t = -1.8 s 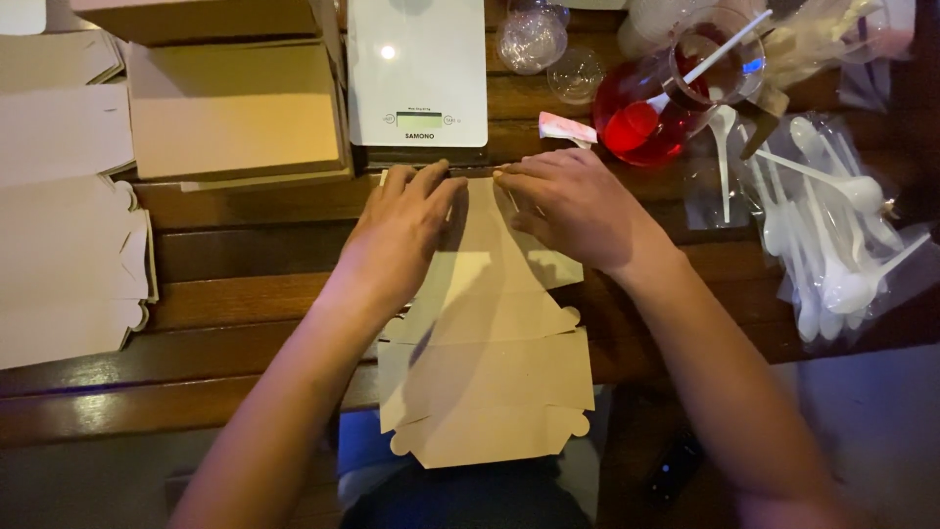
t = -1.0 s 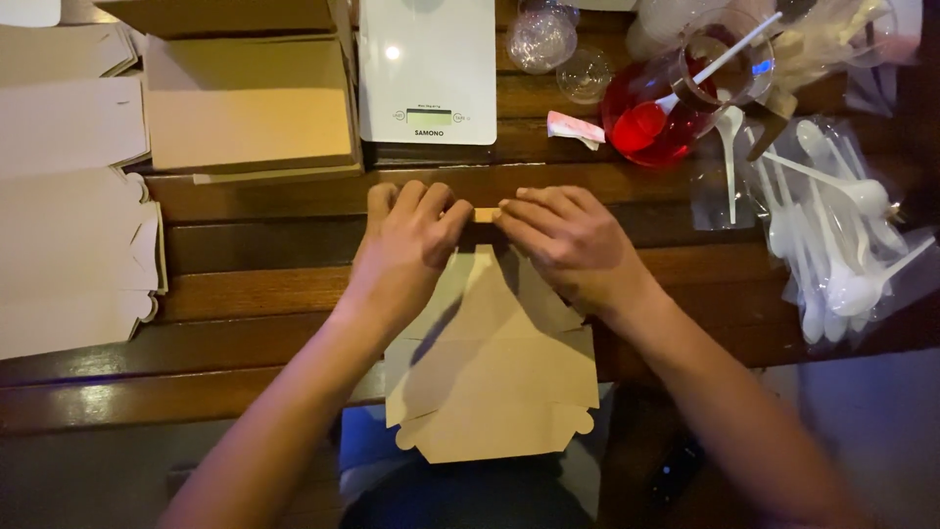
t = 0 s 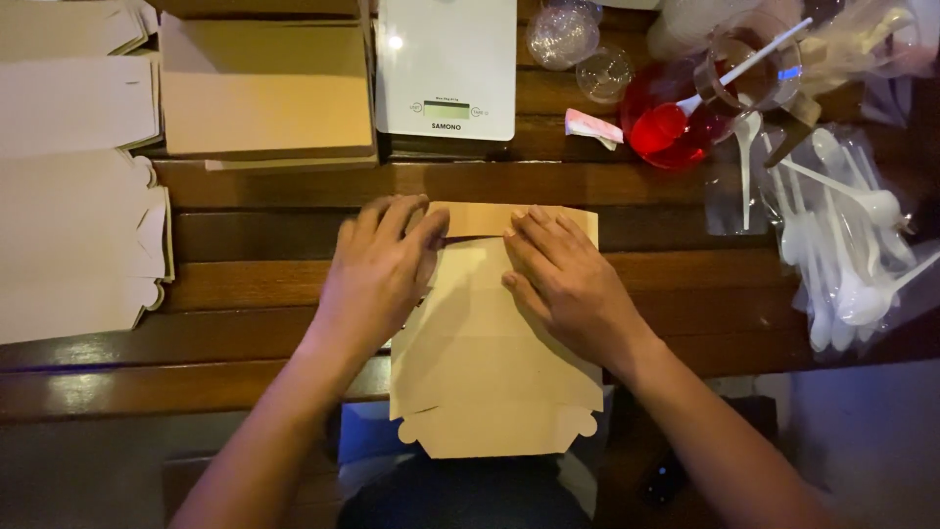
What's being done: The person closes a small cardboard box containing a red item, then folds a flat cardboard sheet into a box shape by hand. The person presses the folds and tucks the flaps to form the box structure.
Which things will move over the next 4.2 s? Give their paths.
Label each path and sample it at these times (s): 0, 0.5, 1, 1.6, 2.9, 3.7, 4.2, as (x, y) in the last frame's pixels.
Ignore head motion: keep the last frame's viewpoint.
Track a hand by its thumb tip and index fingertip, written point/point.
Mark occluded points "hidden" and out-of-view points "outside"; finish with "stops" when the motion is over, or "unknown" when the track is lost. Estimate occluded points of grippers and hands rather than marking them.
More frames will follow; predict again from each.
left hand: (429, 249)/(444, 215) (429, 240)/(428, 232) (426, 242)/(426, 238) (480, 321)/(469, 263) (504, 315)/(468, 225) (509, 307)/(470, 225) (511, 304)/(471, 225)
right hand: (504, 277)/(503, 238) (503, 278)/(503, 237) (504, 280)/(505, 239) (504, 282)/(502, 237) (505, 262)/(487, 223) (500, 257)/(476, 223) (549, 257)/(534, 227)

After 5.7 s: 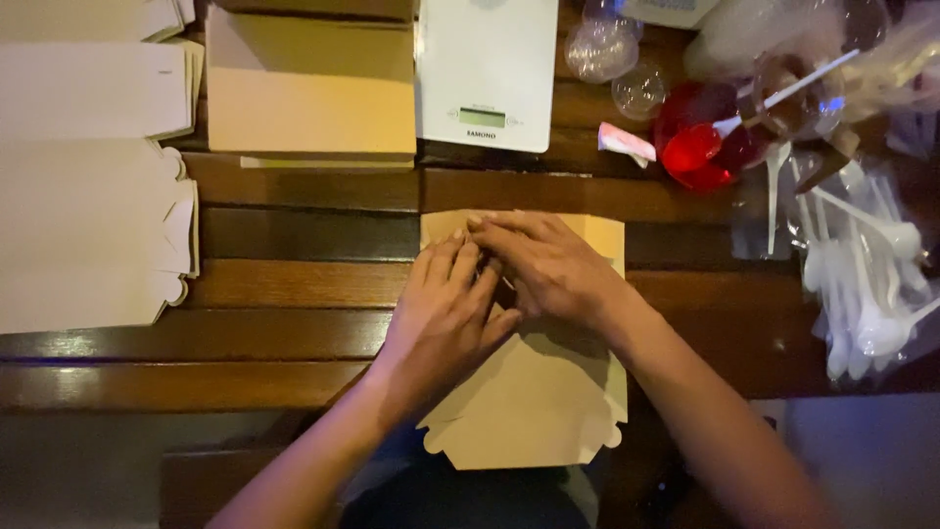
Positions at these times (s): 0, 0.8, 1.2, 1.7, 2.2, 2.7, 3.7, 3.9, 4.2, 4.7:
flat brown cardboard box blank: (521, 335) (524, 333) (525, 334) (524, 334) (527, 334) (531, 335) (531, 336) (530, 336) (529, 334) (533, 320)
left hand: (523, 314)/(500, 260) (529, 311)/(505, 245) (528, 309)/(506, 251) (530, 310)/(507, 246) (529, 312)/(506, 247) (543, 307)/(528, 233) (565, 407)/(554, 322) (568, 413)/(555, 341) (567, 419)/(556, 340) (547, 373)/(522, 372)
right hand: (516, 270)/(477, 229) (544, 265)/(513, 228) (547, 274)/(499, 224) (578, 274)/(544, 240) (598, 264)/(563, 226) (610, 266)/(583, 225) (562, 252)/(564, 198) (550, 232)/(547, 209) (566, 224)/(561, 213) (590, 325)/(570, 292)

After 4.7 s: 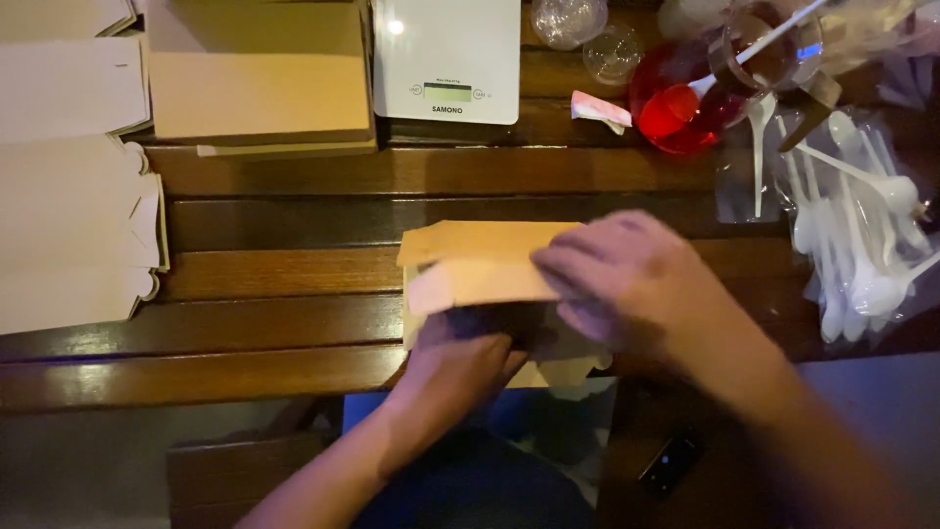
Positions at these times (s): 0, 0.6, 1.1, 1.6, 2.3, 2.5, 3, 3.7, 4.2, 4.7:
left hand: (526, 351)/(501, 351) (516, 328)/(513, 283) (499, 313)/(493, 259) (507, 316)/(475, 257) (494, 307)/(463, 274) (495, 301)/(461, 278) (490, 328)/(466, 264) (484, 330)/(435, 229) (485, 332)/(424, 228) (491, 364)/(452, 247)
right hand: (561, 299)/(537, 266) (515, 355)/(521, 299) (506, 313)/(493, 255) (544, 293)/(528, 234) (475, 278)/(438, 230) (474, 280)/(436, 228) (564, 281)/(548, 236) (523, 292)/(516, 253) (514, 292)/(506, 250) (553, 313)/(554, 254)

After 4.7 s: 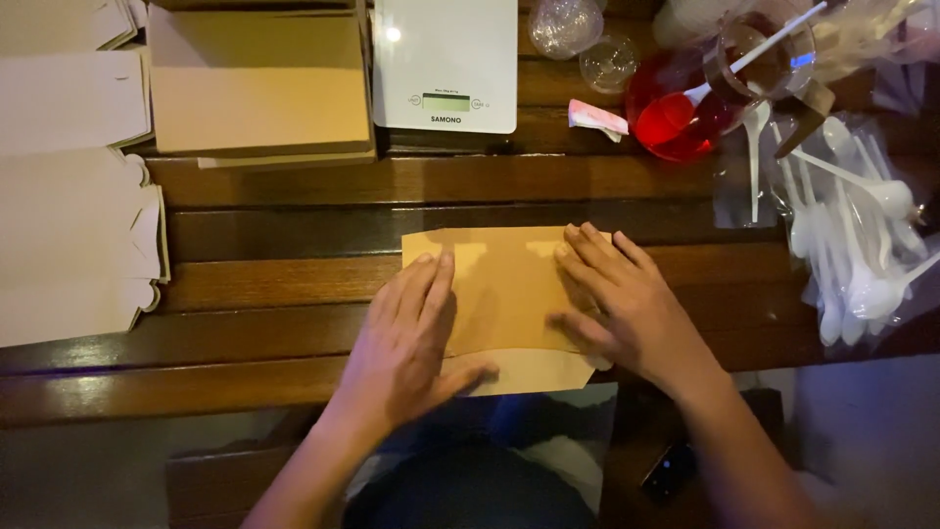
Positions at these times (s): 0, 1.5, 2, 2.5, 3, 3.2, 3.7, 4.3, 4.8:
flat brown cardboard box blank: (508, 307) (498, 261) (512, 261) (512, 263) (509, 271) (510, 275) (505, 267) (505, 232) (498, 232)
left hand: (493, 372)/(452, 255) (406, 316)/(378, 248) (391, 338)/(388, 272) (406, 340)/(423, 310) (398, 346)/(417, 325) (398, 346)/(418, 332) (423, 363)/(423, 310) (429, 298)/(381, 227) (453, 305)/(463, 269)
right hand: (554, 320)/(554, 261) (560, 204)/(568, 143) (630, 319)/(626, 285) (631, 321)/(613, 303) (650, 338)/(626, 304) (617, 362)/(607, 305) (611, 334)/(592, 300) (580, 275)/(625, 215) (535, 284)/(527, 270)

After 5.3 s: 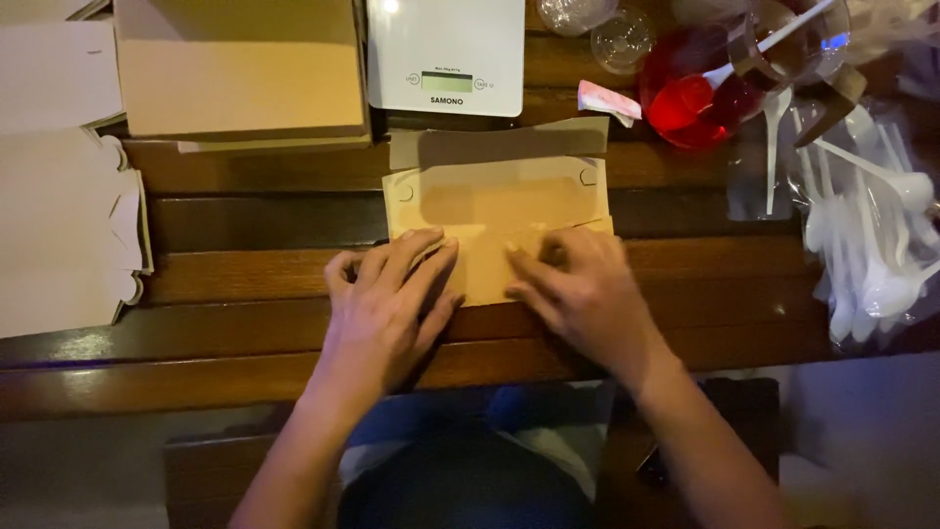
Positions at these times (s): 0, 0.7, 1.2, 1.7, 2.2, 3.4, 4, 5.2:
flat brown cardboard box blank: (499, 222) (498, 224) (499, 223) (496, 224) (496, 226) (496, 225) (497, 227) (505, 303)
left hand: (451, 298)/(451, 251) (446, 321)/(405, 205) (447, 320)/(402, 200) (451, 322)/(395, 198) (448, 320)/(397, 197) (451, 316)/(399, 196) (448, 312)/(414, 207) (420, 403)/(447, 374)
right hand: (515, 284)/(511, 258) (463, 296)/(453, 250) (457, 299)/(448, 252) (548, 290)/(539, 248) (501, 293)/(490, 248) (567, 291)/(567, 246) (559, 258)/(565, 218) (540, 431)/(532, 419)

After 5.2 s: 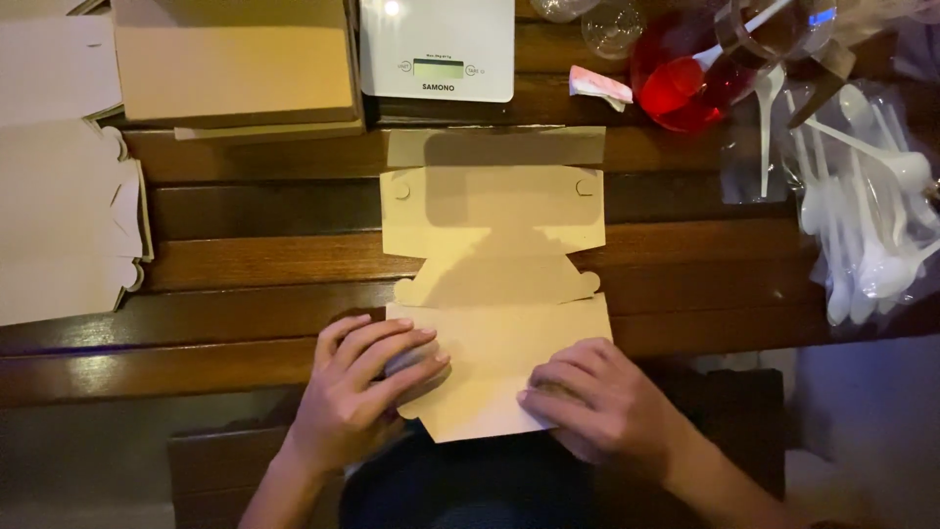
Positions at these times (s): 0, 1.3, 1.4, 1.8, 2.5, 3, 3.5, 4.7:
flat brown cardboard box blank: (496, 282) (497, 223) (496, 222) (494, 223) (493, 223) (490, 223) (489, 225) (495, 231)
left hand: (414, 383)/(440, 353) (448, 315)/(441, 274) (450, 317)/(448, 284) (450, 319)/(458, 288) (431, 320)/(429, 259) (426, 322)/(412, 244) (425, 324)/(410, 247) (428, 332)/(426, 259)
right hand: (534, 410)/(525, 398) (553, 309)/(560, 265) (553, 308)/(556, 270) (529, 322)/(512, 290) (547, 325)/(539, 295) (449, 318)/(439, 292) (529, 322)/(518, 293) (470, 327)/(460, 297)

